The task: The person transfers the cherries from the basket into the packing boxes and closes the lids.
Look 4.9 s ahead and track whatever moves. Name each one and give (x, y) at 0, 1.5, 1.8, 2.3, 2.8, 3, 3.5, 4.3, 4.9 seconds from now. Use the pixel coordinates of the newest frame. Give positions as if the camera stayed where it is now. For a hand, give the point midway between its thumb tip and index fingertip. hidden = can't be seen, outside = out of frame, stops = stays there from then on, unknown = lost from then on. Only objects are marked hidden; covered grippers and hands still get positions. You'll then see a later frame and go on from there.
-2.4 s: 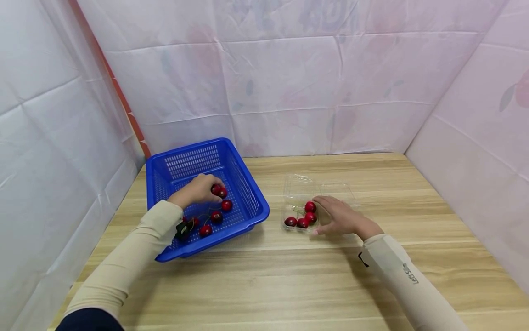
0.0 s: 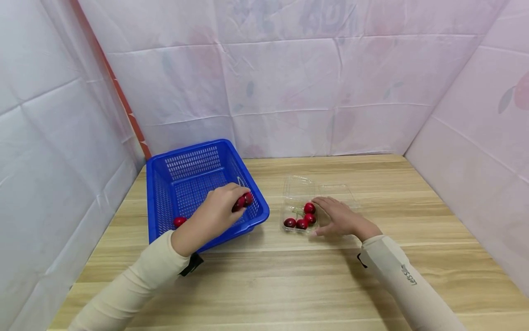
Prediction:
left hand: (255, 203) (296, 219) (298, 218) (300, 213) (302, 212) (303, 210) (303, 209) (306, 206) (308, 212)

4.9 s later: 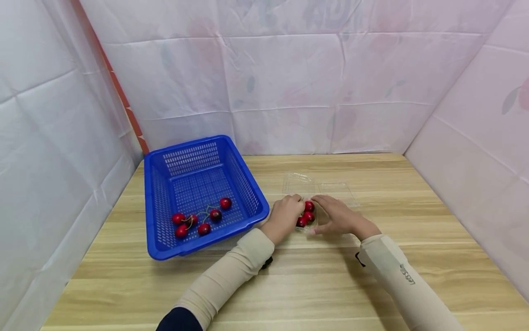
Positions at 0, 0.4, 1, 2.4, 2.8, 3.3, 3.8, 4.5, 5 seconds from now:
left hand: (308, 211) (309, 209) (318, 210) (311, 232) (304, 244) unknown
right hand: (321, 216) (321, 216) (321, 215) (321, 216) (321, 215) (325, 191) (326, 187) (330, 183) (325, 166)

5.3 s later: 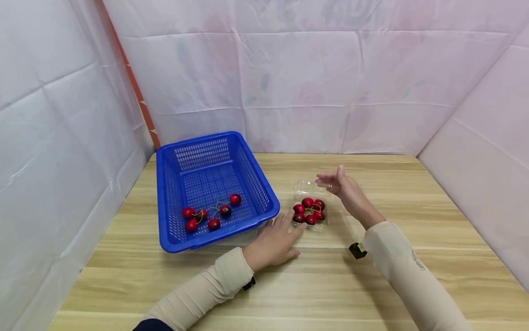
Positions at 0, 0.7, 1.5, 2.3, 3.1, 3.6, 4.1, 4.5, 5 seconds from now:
left hand: (313, 241) (310, 241) (297, 229) (301, 228) (302, 223) (312, 230) stops
right hand: (338, 172) (320, 208) (321, 211) (320, 213) (320, 213) (320, 212) (344, 211) (340, 227) (337, 230)

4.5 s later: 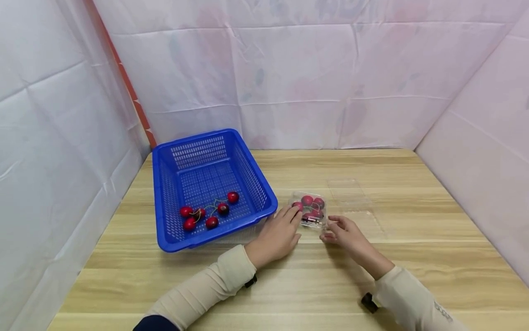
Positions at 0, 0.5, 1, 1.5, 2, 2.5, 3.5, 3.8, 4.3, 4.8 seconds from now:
left hand: (310, 226) (310, 226) (310, 226) (309, 226) (309, 226) (312, 227) (325, 255) (325, 259) (326, 269) (314, 276)
right hand: (339, 222) (335, 225) (335, 225) (336, 226) (349, 225) (381, 210) (382, 220) (375, 222) (366, 223) (366, 222)

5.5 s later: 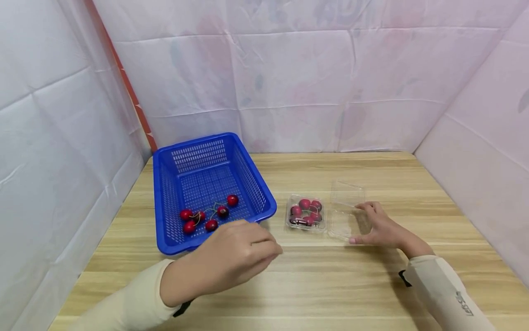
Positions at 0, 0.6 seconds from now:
left hand: (287, 259) (267, 203)

